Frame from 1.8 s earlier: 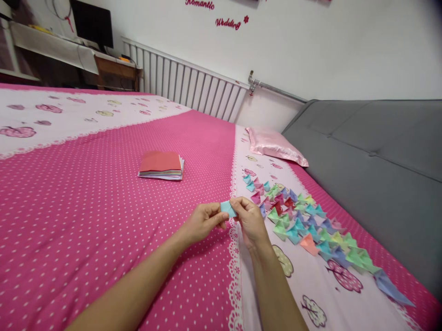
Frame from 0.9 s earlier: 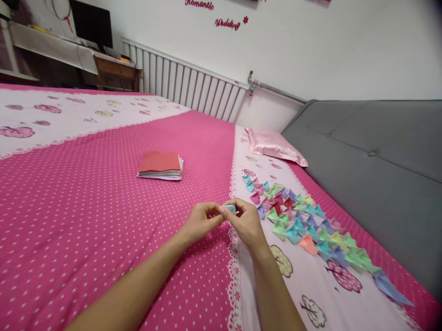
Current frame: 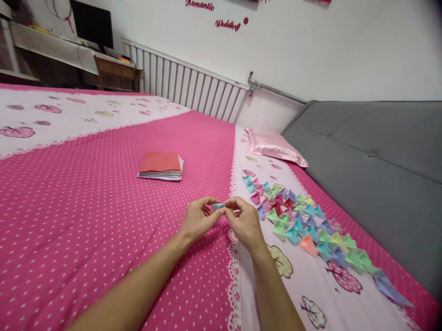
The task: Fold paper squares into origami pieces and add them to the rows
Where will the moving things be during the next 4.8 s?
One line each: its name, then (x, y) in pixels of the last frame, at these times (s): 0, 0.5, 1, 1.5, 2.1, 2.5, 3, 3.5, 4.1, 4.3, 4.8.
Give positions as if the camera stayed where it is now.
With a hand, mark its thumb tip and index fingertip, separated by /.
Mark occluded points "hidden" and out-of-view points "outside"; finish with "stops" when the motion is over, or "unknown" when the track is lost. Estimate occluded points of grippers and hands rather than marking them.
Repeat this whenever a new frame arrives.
left hand: (225, 210)/(221, 206) (216, 210)/(220, 210) (216, 210)/(221, 210) (217, 209)/(222, 207) (217, 211)/(224, 205) (218, 212)/(224, 204) (217, 211)/(224, 205) (216, 209)/(222, 202) (212, 210)/(221, 200) (212, 210)/(220, 198) (216, 207)/(219, 195)

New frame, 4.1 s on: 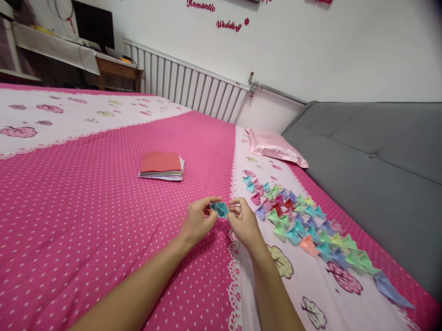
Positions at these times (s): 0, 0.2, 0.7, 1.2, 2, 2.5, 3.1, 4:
left hand: (214, 210)/(222, 200) (213, 210)/(221, 198) (217, 207)/(220, 196) (218, 217)/(224, 198) (223, 210)/(221, 212) (222, 212)/(218, 217) (223, 215)/(220, 218) (219, 209)/(216, 221)
right hand: (231, 214)/(230, 205) (230, 214)/(227, 204) (229, 207)/(222, 206) (226, 211)/(225, 215) (226, 211)/(224, 208) (226, 209)/(220, 209) stops

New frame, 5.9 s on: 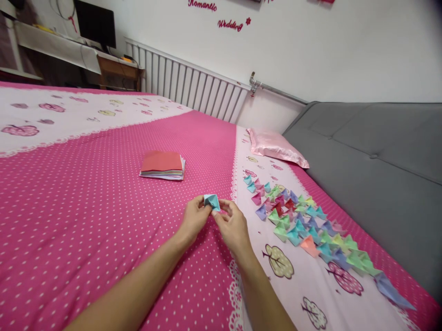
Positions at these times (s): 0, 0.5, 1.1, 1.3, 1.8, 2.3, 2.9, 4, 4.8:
light blue origami piece: (213, 203) (226, 207) (219, 215) (219, 215) (218, 215) (218, 217) (219, 218) (212, 203) (223, 198)
left hand: (216, 206)/(217, 203) (232, 214)/(231, 201) (223, 208)/(226, 206) (222, 206)/(224, 207) (221, 206)/(222, 210) (222, 208)/(224, 209) (223, 208)/(222, 213) (198, 188)/(212, 192) (192, 194)/(197, 186)
right hand: (216, 211)/(218, 200) (236, 205)/(230, 199) (227, 209)/(223, 197) (227, 209)/(221, 202) (226, 207)/(221, 205) (226, 209)/(222, 206) (226, 205)/(222, 207) (223, 211)/(220, 201) (228, 210)/(223, 207)

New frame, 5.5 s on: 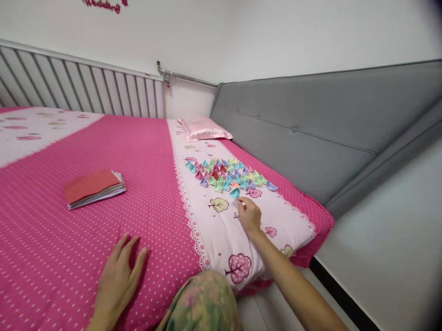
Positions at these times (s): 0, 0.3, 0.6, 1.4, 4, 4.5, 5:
light blue origami piece: (235, 193) (266, 192) (266, 190) (266, 194) stops
left hand: (144, 251)/(139, 237) (144, 253)/(138, 239) (144, 254)/(138, 240) (140, 261)/(137, 248) unknown
right hand: (240, 202)/(237, 199) (271, 192)/(268, 191) (268, 193)/(271, 191) (268, 193)/(269, 187) (246, 242)/(246, 231) stops

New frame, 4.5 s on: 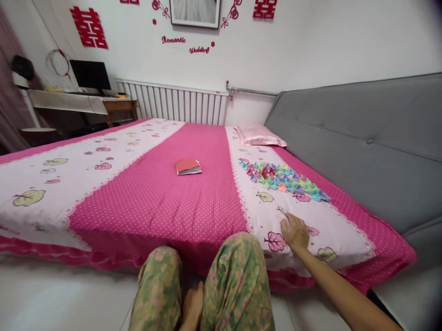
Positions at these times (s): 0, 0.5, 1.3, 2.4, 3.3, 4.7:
red paper square: (187, 165) (187, 165) (187, 165) (187, 165) (185, 167) (218, 186)
left hand: (204, 281)/(200, 280) (211, 251)/(213, 257) (206, 188)/(202, 186) (205, 199)/(200, 194) (206, 191)/(203, 187) (202, 182)/(202, 181)
right hand: (284, 220)/(286, 214) (283, 219)/(285, 213) (281, 219)/(282, 213) (281, 219)/(283, 215) (186, 171)/(185, 167) (216, 192)/(217, 193)

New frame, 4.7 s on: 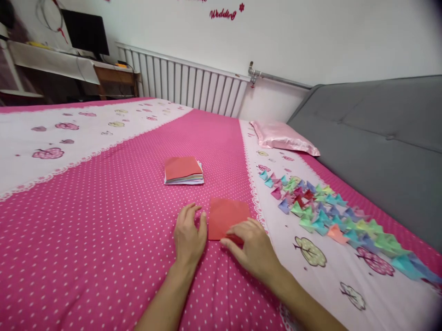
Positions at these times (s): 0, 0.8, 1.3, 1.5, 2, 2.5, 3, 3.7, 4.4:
red paper square: (229, 219) (236, 216) (237, 224) (240, 223) (238, 219) (237, 222) (244, 221) (245, 210) (248, 210)
left hand: (201, 214)/(202, 208) (230, 225)/(231, 209) (224, 218)/(220, 203) (213, 212)/(206, 200) (233, 226)/(232, 210) (216, 215)/(208, 204) (219, 216)/(212, 206) (228, 220)/(222, 203) (230, 223)/(235, 219)
right hand: (227, 240)/(228, 241) (227, 218)/(228, 203) (235, 218)/(243, 205) (252, 213)/(259, 202) (230, 218)/(228, 207) (246, 210)/(251, 200) (249, 218)/(254, 205) (254, 213)/(256, 193) (247, 220)/(241, 216)

